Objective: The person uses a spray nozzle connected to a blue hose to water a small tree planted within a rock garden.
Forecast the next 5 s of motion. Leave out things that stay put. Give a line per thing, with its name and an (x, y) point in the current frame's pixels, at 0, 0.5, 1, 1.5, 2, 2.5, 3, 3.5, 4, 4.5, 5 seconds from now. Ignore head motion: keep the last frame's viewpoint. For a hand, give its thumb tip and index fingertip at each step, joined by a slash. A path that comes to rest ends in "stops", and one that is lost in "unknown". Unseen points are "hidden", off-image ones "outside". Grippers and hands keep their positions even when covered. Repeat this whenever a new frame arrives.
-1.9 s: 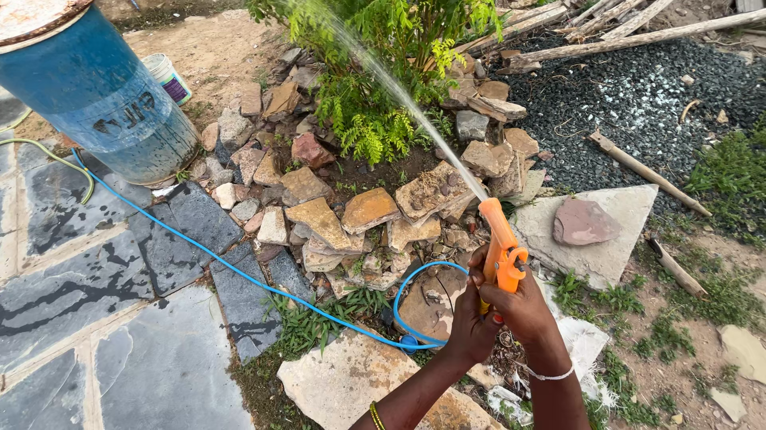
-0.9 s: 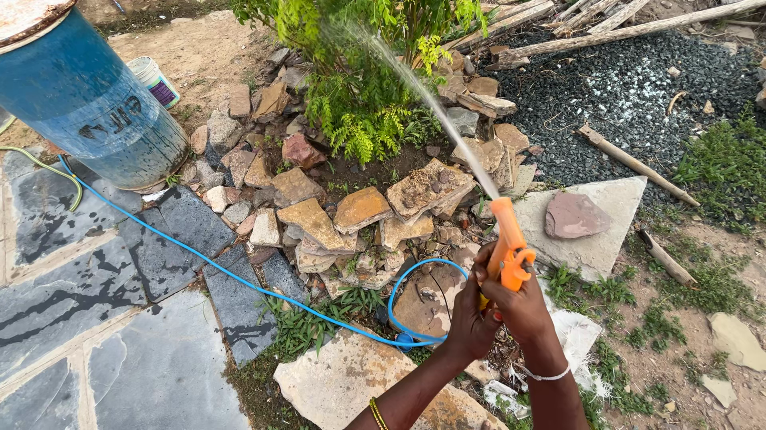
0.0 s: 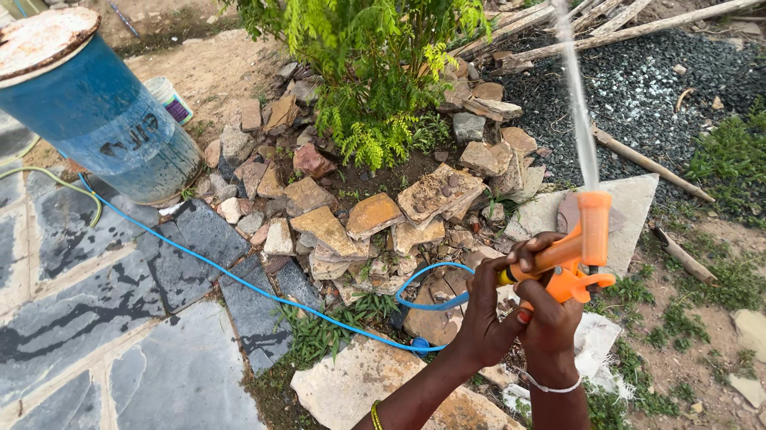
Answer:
orange spray nozzle: (577, 247) (570, 243) (687, 243) (731, 258) (735, 265) (743, 271) (685, 267) (661, 270) (593, 277) (616, 278) (701, 273)
blue hose: (333, 321) (346, 323) (410, 333) (432, 333) (437, 340) (434, 344) (420, 334) (405, 332) (402, 335) stops
left hand: (527, 315)/(512, 258) (539, 315)/(511, 256) (649, 314)/(608, 262) (718, 333)/(667, 297) (730, 344)/(674, 314) (730, 347)/(677, 311) (689, 342)/(647, 305) (664, 341)/(628, 301) (610, 347)/(585, 303) (625, 342)/(606, 307) (681, 344)/(644, 310)
right hand: (522, 289)/(537, 246) (525, 288)/(538, 244) (634, 283)/(646, 240) (688, 305)/(690, 270) (702, 311)/(691, 270) (702, 317)/(696, 277) (655, 314)/(644, 277) (630, 312)/(622, 279) (570, 317)/(561, 289) (588, 311)/(584, 287) (657, 305)/(660, 275)

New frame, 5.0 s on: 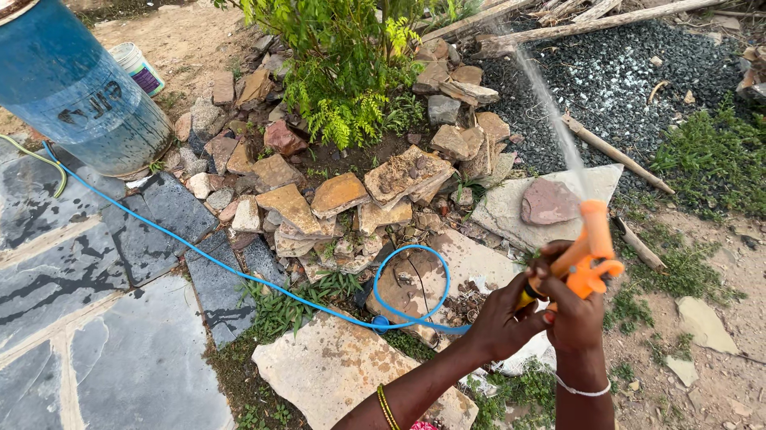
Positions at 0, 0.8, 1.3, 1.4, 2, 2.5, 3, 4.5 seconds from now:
orange spray nozzle: (584, 252) (591, 286) (615, 280) (609, 278) (554, 260) (569, 261) (543, 263) (559, 259)
left hand: (555, 316)/(541, 287) (546, 348)/(531, 277) (553, 346)/(531, 270) (555, 344)/(534, 269) (527, 331)/(515, 282) (542, 328)/(529, 287) (537, 334)/(520, 286) (546, 331)/(525, 269)
right hand: (543, 281)/(549, 253) (537, 314)/(546, 271) (550, 306)/(573, 265) (550, 304)/(569, 258) (519, 297)/(521, 262) (534, 294)/(539, 258) (517, 298)/(514, 269) (527, 291)/(529, 261)

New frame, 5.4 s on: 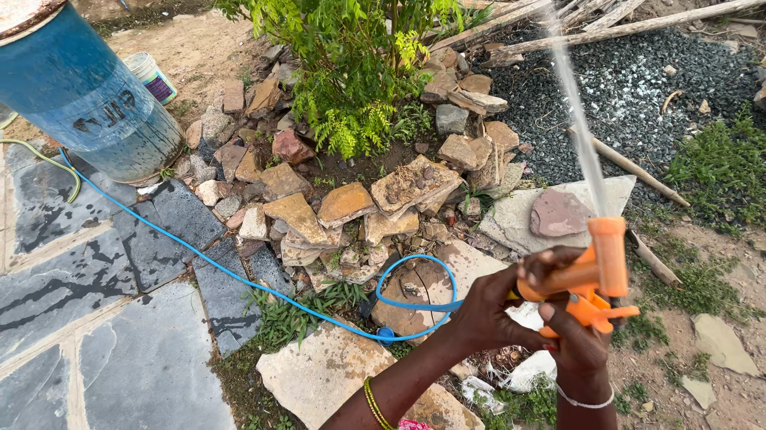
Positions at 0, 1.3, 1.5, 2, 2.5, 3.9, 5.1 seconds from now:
orange spray nozzle: (591, 275) (592, 264) (594, 263) (527, 214) (514, 223) (451, 277) (466, 322)
blue hose: (309, 309) (307, 313) (309, 312) (315, 314) (320, 326) (261, 332) (218, 350)
left hand: (555, 348)/(538, 276) (533, 326)/(532, 247) (533, 327)/(526, 250) (508, 294)/(505, 233) (495, 307)/(502, 252) (432, 345)/(452, 314) (412, 388)/(440, 289)
right hand: (546, 311)/(552, 253) (528, 311)/(531, 255) (532, 310)/(535, 253) (497, 273)/(487, 225) (480, 268)/(478, 231) (418, 315)/(419, 287) (407, 352)/(415, 309)

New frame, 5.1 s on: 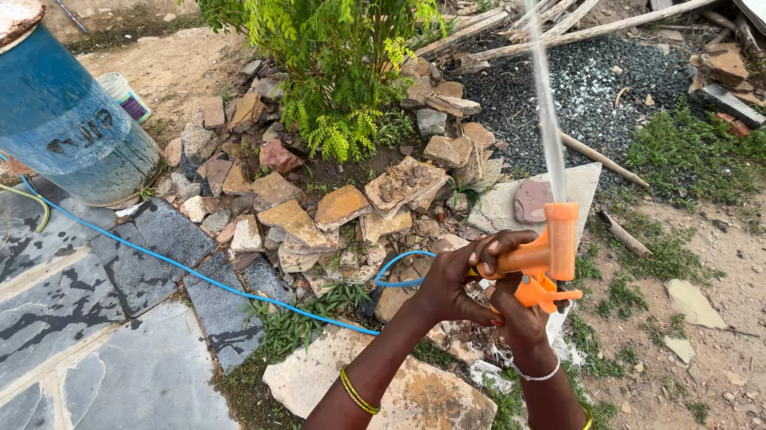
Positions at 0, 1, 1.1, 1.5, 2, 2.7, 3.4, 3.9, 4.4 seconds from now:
orange spray nozzle: (543, 257) (532, 261) (525, 260) (520, 256) (552, 259) (514, 257) (497, 262) (498, 263) (528, 262)
left hand: (500, 324)/(503, 240) (494, 334)/(488, 269) (488, 335)/(477, 279) (491, 334)/(477, 282) (509, 328)/(505, 271) (494, 333)/(492, 276) (485, 339)/(476, 290) (488, 335)/(476, 295) (500, 331)/(497, 283)
right hand: (492, 292)/(499, 250) (482, 300)/(491, 258) (476, 300)/(486, 261) (478, 300)/(483, 259) (503, 296)/(513, 256) (481, 302)/(481, 266) (472, 305)/(468, 274) (472, 306)/(469, 274) (491, 300)/(494, 267)

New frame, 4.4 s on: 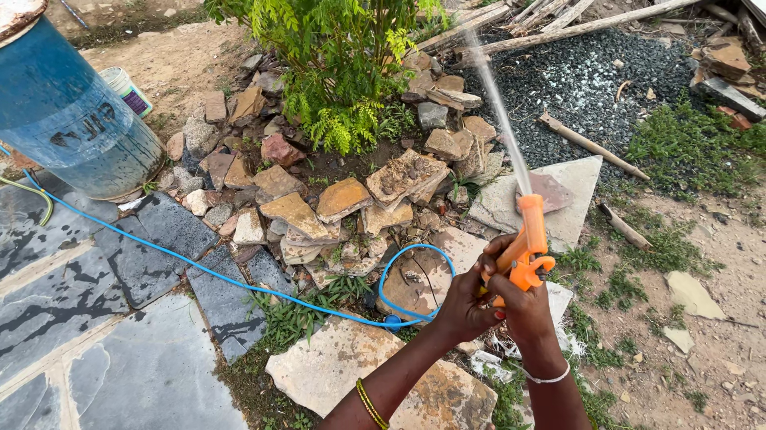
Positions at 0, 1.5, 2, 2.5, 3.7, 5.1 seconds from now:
orange spray nozzle: (527, 245) (530, 240) (598, 229) (600, 216) (622, 217) (603, 218)
blue hose: (311, 306) (333, 307) (361, 294) (381, 283) (396, 283) (395, 280)
left hand: (500, 312)/(497, 267) (515, 311)/(504, 262) (572, 296)/(555, 242) (593, 278)/(568, 234) (610, 282)/(579, 239) (588, 285)/(561, 223)
right hand: (491, 282)/(494, 250) (499, 278)/(498, 250) (558, 265)/(563, 231) (571, 251)/(569, 228) (590, 254)/(589, 222) (566, 258)/(567, 225)

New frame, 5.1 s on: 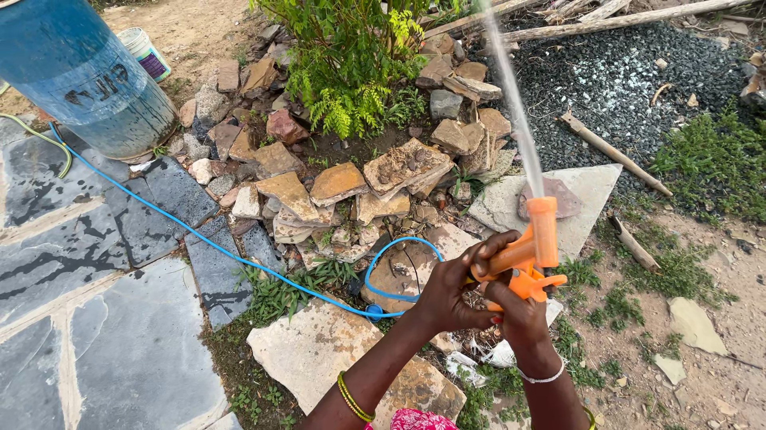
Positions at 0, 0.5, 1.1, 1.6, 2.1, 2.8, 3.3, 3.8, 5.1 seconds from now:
orange spray nozzle: (530, 251) (554, 253) (513, 248) (510, 244) (508, 243) (504, 240) (495, 238) (483, 234) (470, 202)
blue hose: (302, 289) (300, 287) (294, 278) (290, 274) (288, 271) (289, 269) (282, 271) (280, 272) (252, 281)
left hand: (502, 320)/(493, 248) (510, 321)/(502, 260) (489, 317)/(491, 243) (484, 310)/(486, 242) (481, 308)/(484, 245) (477, 304)/(480, 237) (466, 303)/(470, 242) (454, 297)/(460, 238) (446, 227)/(438, 214)
right hand: (485, 288)/(489, 254) (505, 285)/(513, 251) (474, 285)/(478, 252) (469, 277)/(476, 248) (470, 275)/(475, 246) (463, 274)/(469, 245) (453, 270)/(458, 241) (441, 267)/(448, 236) (429, 238)/(438, 203)

